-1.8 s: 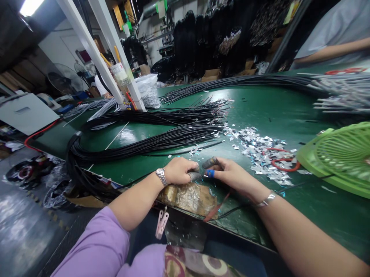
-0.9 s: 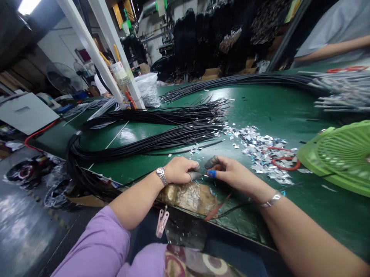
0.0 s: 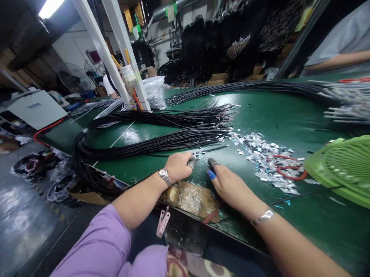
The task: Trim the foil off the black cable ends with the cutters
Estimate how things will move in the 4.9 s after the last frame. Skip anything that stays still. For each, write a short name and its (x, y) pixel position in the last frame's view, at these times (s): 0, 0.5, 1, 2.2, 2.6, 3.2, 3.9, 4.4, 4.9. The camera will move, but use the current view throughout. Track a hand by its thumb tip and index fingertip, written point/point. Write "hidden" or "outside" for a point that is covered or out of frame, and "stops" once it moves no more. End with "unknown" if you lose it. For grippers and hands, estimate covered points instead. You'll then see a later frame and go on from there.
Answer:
small red-handled cutters: (213, 169) (210, 171) (214, 169) (219, 168) (218, 173) (221, 164) (212, 168) stops
black cable with foil end: (193, 160) (195, 163) (195, 162) (202, 170) (203, 174) (203, 166) (196, 160) stops
left hand: (193, 162)/(191, 162) (192, 168)/(192, 166) (192, 166)/(192, 164) (198, 174)/(196, 174) (199, 179)/(199, 178) (207, 168)/(199, 171) (195, 163)/(193, 162) (189, 168)/(192, 163) (192, 166)/(194, 162)
right hand: (208, 172)/(205, 166) (207, 172)/(201, 170) (209, 169)/(205, 170) (206, 173)/(207, 170) (209, 180)/(210, 175) (207, 164)/(211, 165) (205, 168)/(204, 173) (203, 166)/(207, 175) (203, 165)/(208, 176)

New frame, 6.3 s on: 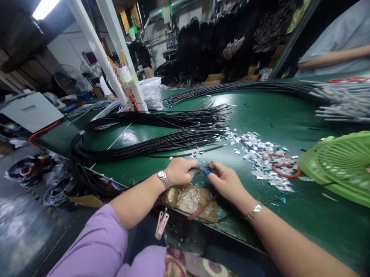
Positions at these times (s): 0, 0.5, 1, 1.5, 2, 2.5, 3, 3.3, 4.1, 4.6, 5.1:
small red-handled cutters: (214, 169) (217, 167) (216, 171) (214, 168) (224, 163) (209, 169) (208, 168) (219, 166) (215, 172) (219, 166) (217, 165)
black cable with foil end: (200, 169) (198, 165) (197, 167) (198, 166) (197, 165) (195, 157) (196, 161) (196, 161) (200, 169) (197, 164) (197, 165)
left hand: (198, 172)/(196, 173) (200, 168)/(197, 169) (202, 171)/(195, 171) (195, 171)/(195, 170) (203, 171)/(196, 170) (200, 159)/(190, 163) (202, 163)/(194, 164) (198, 166)/(197, 167) (199, 173)/(195, 174) (202, 166)/(193, 169) (199, 169)/(195, 170)
right hand: (204, 169)/(210, 176) (209, 169)/(204, 159) (209, 171)/(201, 164) (202, 172)/(203, 162) (212, 166)/(215, 164) (205, 170)/(202, 169) (208, 170)/(205, 175) (207, 165)/(204, 156) (209, 174)/(209, 173) (206, 165)/(207, 166) (204, 163)/(208, 170)

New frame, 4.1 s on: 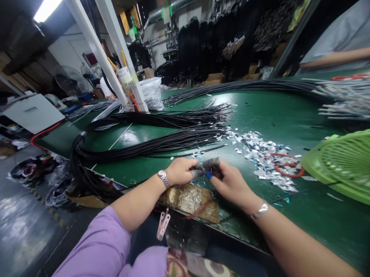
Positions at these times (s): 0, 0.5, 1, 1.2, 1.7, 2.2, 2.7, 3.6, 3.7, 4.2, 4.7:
small red-handled cutters: (217, 172) (220, 166) (218, 164) (217, 165) (226, 165) (225, 166) (221, 167) (211, 167) (211, 167) (208, 169) (208, 169)
black cable with foil end: (201, 168) (198, 164) (198, 165) (199, 165) (197, 160) (200, 163) (200, 168) (196, 158) stops
left hand: (200, 173)/(196, 174) (203, 166)/(194, 169) (200, 168)/(197, 170) (200, 169)/(196, 171) (205, 161)/(196, 166) (207, 167)/(197, 167) (207, 171)/(198, 170) (203, 161)/(194, 163) (204, 162)/(195, 164) (204, 163)/(196, 164) (200, 165)/(196, 164)
right hand: (210, 174)/(210, 172) (207, 164)/(208, 166) (205, 163)/(209, 170) (203, 166)/(208, 171) (206, 162)/(208, 161) (205, 164)/(210, 169) (205, 167)/(209, 170) (206, 168)/(206, 170) (206, 168)/(207, 171) (207, 171)/(207, 174) (207, 171)/(207, 174)

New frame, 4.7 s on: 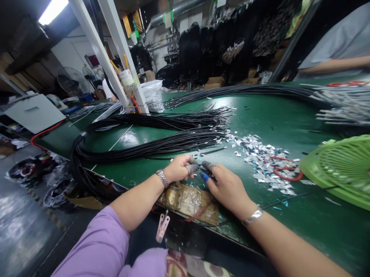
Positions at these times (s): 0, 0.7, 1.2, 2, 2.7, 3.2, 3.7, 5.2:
right hand: (207, 173)/(207, 177) (205, 175)/(204, 177) (203, 175)/(203, 178) (203, 172)/(204, 176) (203, 172)/(205, 176) (204, 177)/(200, 178) (205, 163)/(204, 171) (207, 171)/(204, 171)

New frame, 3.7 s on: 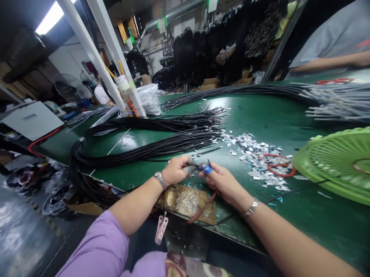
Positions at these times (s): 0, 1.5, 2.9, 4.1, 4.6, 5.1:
small red-handled cutters: (210, 168) (207, 170) (210, 169) (206, 176) (204, 173) (208, 171)
left hand: (198, 170)/(196, 169) (197, 165)/(191, 164) (193, 163)/(189, 165) (197, 171)/(192, 171) (197, 168)/(192, 168) (198, 163)/(192, 165)
right hand: (201, 164)/(200, 172) (203, 171)/(201, 171) (207, 171)/(206, 174) (210, 175)/(208, 181) (206, 175)/(205, 180) (200, 171)/(203, 174)

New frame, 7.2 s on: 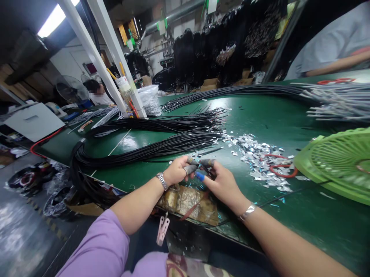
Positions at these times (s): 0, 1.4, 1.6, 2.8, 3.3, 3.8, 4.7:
black cable with foil end: (195, 165) (197, 172) (199, 170) (198, 170) (198, 172) (196, 168) (196, 169)
left hand: (202, 167)/(195, 167) (201, 177)/(196, 176) (204, 175)/(196, 175) (203, 171)/(195, 173) (203, 177)/(195, 174) (203, 174)/(195, 172) (202, 172)/(194, 171)
right hand: (199, 171)/(202, 168) (206, 178)/(209, 179) (204, 170)/(206, 172) (201, 171)/(205, 174) (201, 173)/(204, 177) (202, 169)/(205, 173) (196, 175)/(199, 177)

